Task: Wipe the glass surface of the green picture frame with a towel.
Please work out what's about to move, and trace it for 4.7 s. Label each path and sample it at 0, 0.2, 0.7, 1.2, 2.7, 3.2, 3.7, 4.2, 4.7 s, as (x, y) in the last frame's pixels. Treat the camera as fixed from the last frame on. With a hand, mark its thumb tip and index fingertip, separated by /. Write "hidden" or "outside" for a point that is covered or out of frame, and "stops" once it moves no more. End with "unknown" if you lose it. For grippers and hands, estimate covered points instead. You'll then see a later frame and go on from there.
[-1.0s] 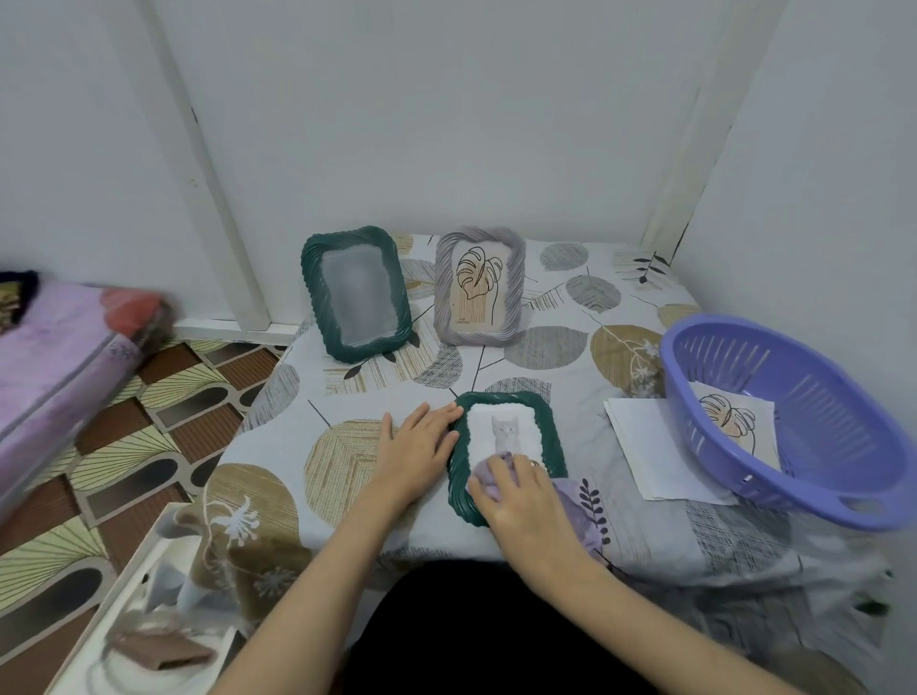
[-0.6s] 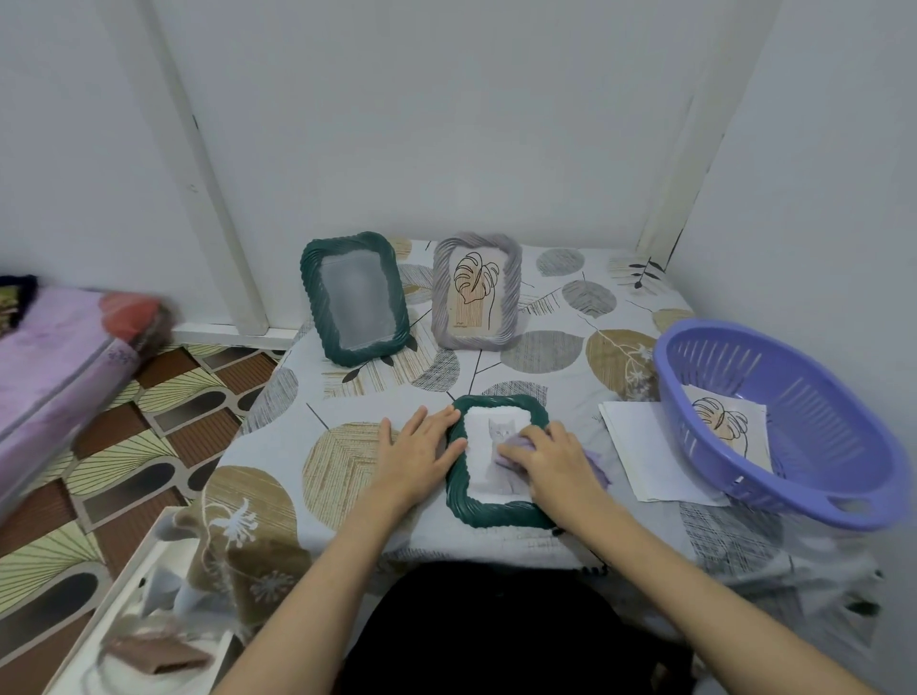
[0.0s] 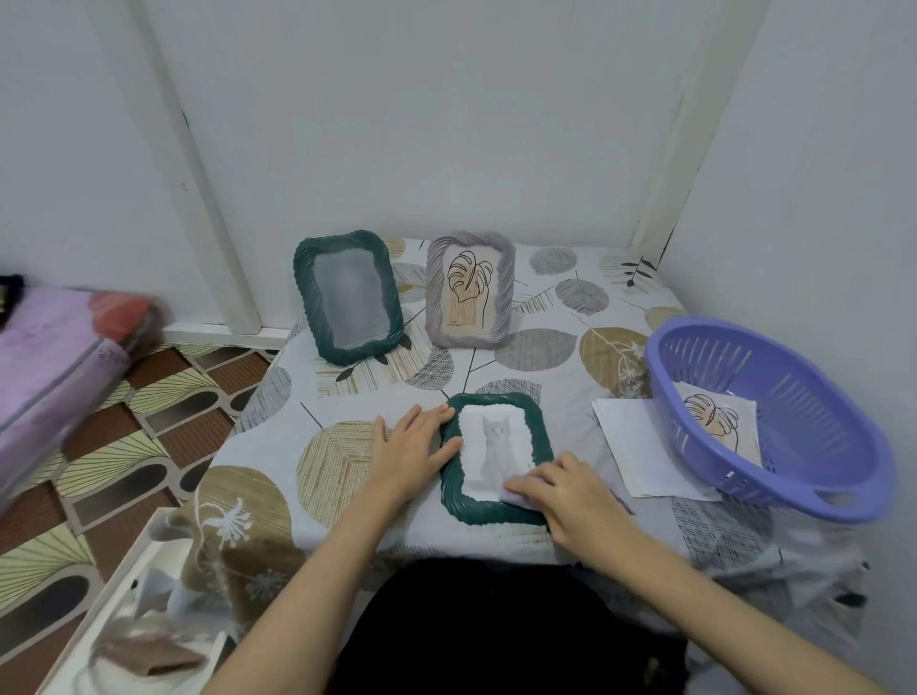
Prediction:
green picture frame with cat drawing: (497, 457) (497, 458) (495, 457) (495, 450) (499, 463) (495, 460) (507, 446) (551, 408) (613, 279)
lilac towel: (533, 494) (528, 468) (515, 476) (476, 478) (358, 438) (328, 456) (327, 447) stops
left hand: (459, 435)/(452, 407) (458, 435)/(452, 407) (458, 435)/(452, 406) (444, 425)/(452, 405) (351, 411)/(341, 374) (420, 433)/(403, 402) (473, 433)/(448, 390) (509, 388)/(494, 328) (575, 283)/(569, 227)
right hand: (530, 498)/(510, 490) (517, 460)/(508, 459) (536, 507)/(507, 476) (478, 474)/(460, 469) (537, 442)/(547, 458) (530, 446)/(540, 446) (544, 442)/(560, 417) (567, 393)/(597, 326) (639, 285)/(647, 228)

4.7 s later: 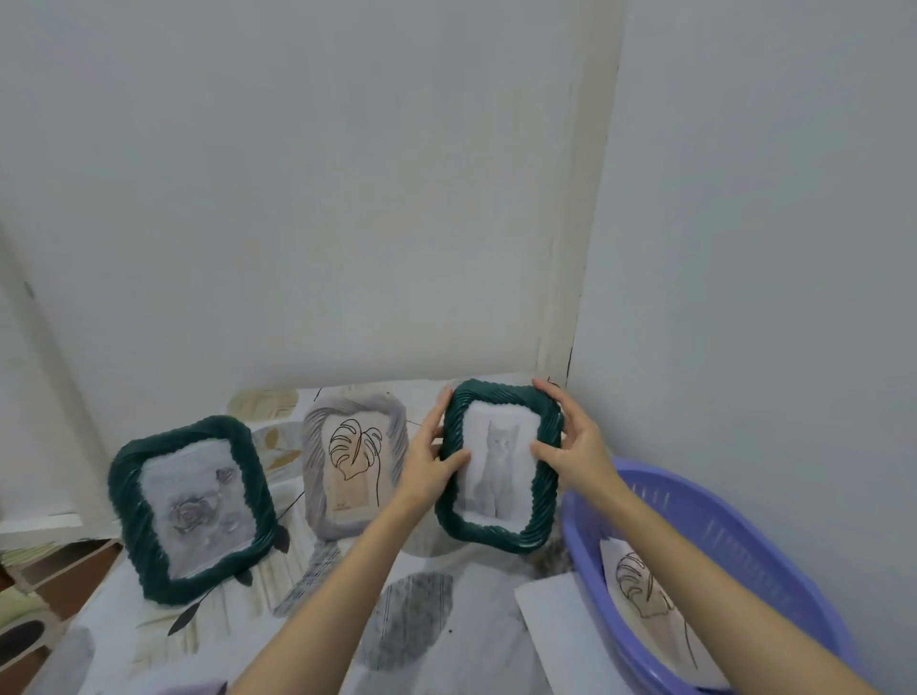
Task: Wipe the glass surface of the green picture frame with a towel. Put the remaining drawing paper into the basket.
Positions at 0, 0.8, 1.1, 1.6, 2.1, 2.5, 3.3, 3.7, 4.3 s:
green picture frame with cat drawing: (499, 464) (499, 473) (510, 484) stops
white drawing sheets with cat sketch: (576, 641) (576, 641) (576, 641) (595, 664) (574, 657) (470, 570) (568, 563) (677, 554) (666, 622)
purple plastic basket: (709, 595) (709, 595) (709, 595) (695, 597) (696, 589) (689, 599) (773, 682) (773, 682) (750, 647)
left hand: (468, 451)/(451, 390) (465, 472)/(438, 415) (502, 538)/(508, 522) (579, 636)/(541, 584) (538, 612)/(512, 569) (446, 539)/(401, 509) (537, 494)/(525, 502) (641, 564)/(626, 533) (576, 534)/(566, 482)
right hand: (536, 447)/(531, 385) (535, 462)/(545, 398) (672, 518)/(667, 456) (795, 607)/(768, 557) (814, 601)/(781, 549) (791, 608)/(774, 552) (605, 589)/(586, 556) (717, 556)/(697, 534) (761, 564)/(745, 515)

